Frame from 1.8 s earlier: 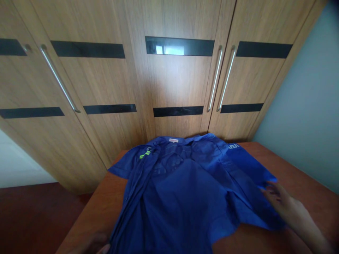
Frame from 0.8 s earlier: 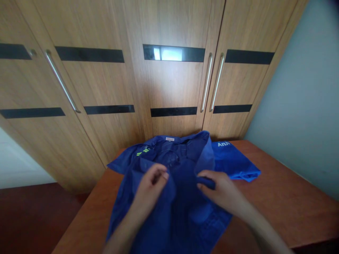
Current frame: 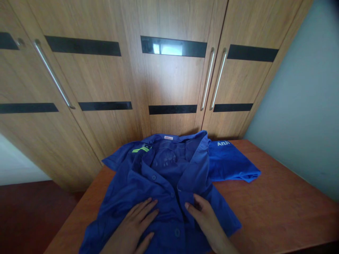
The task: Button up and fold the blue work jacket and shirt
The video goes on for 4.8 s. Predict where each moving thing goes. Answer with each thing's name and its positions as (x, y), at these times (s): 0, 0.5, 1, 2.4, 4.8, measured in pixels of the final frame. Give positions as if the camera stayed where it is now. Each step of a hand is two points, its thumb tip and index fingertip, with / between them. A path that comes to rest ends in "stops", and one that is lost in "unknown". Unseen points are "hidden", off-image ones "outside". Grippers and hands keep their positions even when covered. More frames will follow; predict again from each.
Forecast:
right hand: (185, 202)/(183, 203) (184, 202)/(184, 203) (185, 204)/(186, 204) (178, 218)/(177, 214) (185, 185)/(189, 188)

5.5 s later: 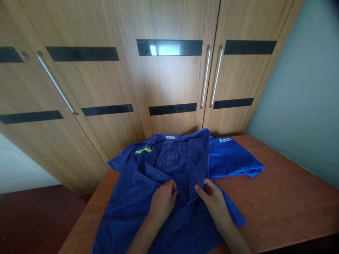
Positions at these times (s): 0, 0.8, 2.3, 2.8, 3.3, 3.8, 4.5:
left hand: (174, 192)/(176, 191) (172, 181)/(174, 184) (172, 185)/(175, 184) stops
right hand: (195, 185)/(197, 189) (177, 184)/(179, 192) (176, 188)/(177, 190) (175, 193)/(171, 186) (177, 188)/(174, 188) (179, 189)/(175, 188) (178, 189)/(177, 186)

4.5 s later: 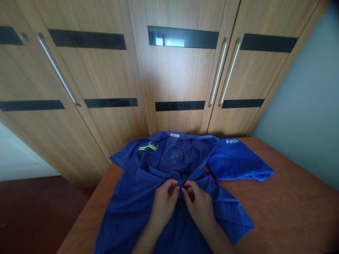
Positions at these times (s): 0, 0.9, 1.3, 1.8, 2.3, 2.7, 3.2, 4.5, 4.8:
left hand: (179, 187)/(181, 187) (180, 189)/(181, 187) (181, 189)/(181, 187) (181, 189)/(181, 186) (181, 187)/(181, 186) (179, 190)/(179, 188) (179, 192)/(180, 189) (184, 192)/(183, 190) (176, 202)/(176, 192)
right hand: (185, 190)/(183, 187) (186, 189)/(182, 189) (187, 189)/(182, 191) (187, 188)/(184, 192) (188, 187)/(184, 191) (188, 188)/(183, 191) (188, 190)/(184, 190) (186, 186)/(187, 191) (190, 196)/(188, 188)

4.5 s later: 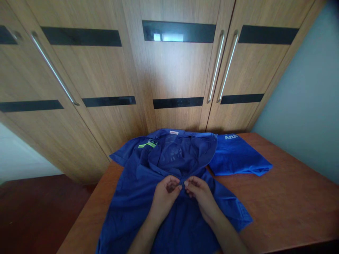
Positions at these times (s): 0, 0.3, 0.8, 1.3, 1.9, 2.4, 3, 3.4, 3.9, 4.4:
left hand: (182, 187)/(181, 185) (175, 196)/(174, 187) (154, 202)/(159, 200) (160, 223)/(168, 226) (164, 182)/(164, 180) (165, 181)/(164, 181) (173, 172)/(175, 172) (175, 171)/(175, 173) (173, 174)/(175, 174) (171, 175)/(174, 173)
right hand: (184, 182)/(186, 186) (189, 191)/(186, 183) (215, 196)/(204, 192) (234, 251)/outside (194, 168)/(193, 172) (177, 180)/(171, 178) (179, 170)/(178, 170) (179, 168)/(177, 172) (180, 168)/(179, 172) (178, 176)/(176, 181)

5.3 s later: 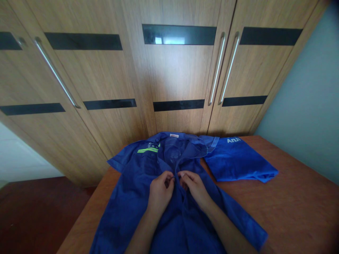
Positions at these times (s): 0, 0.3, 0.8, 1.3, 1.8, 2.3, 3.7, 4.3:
left hand: (173, 179)/(175, 179) (174, 179)/(177, 179) (175, 177)/(174, 179) (176, 183)/(178, 182) (165, 163)/(165, 160) (170, 160)/(171, 160) (173, 163)/(174, 163) (172, 161)/(172, 163)
right hand: (180, 173)/(177, 180) (177, 180)/(176, 180) (177, 179)/(179, 180) (185, 170)/(185, 177) (191, 155)/(193, 158) (184, 161)/(182, 162) (174, 170)/(172, 163) (176, 167)/(171, 163)

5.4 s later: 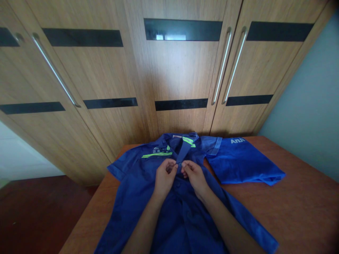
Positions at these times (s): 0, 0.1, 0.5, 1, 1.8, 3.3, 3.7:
left hand: (178, 166)/(177, 165) (179, 167)/(178, 166) (184, 177)/(186, 178) (173, 160)/(173, 157) (181, 155)/(182, 154) (178, 162)/(182, 160) (179, 160)/(181, 161)
right hand: (182, 163)/(181, 167) (182, 164)/(181, 168) (189, 159)/(191, 157) (199, 159)/(203, 151) (201, 156)/(203, 154) (185, 163)/(183, 158) (182, 168)/(181, 159)

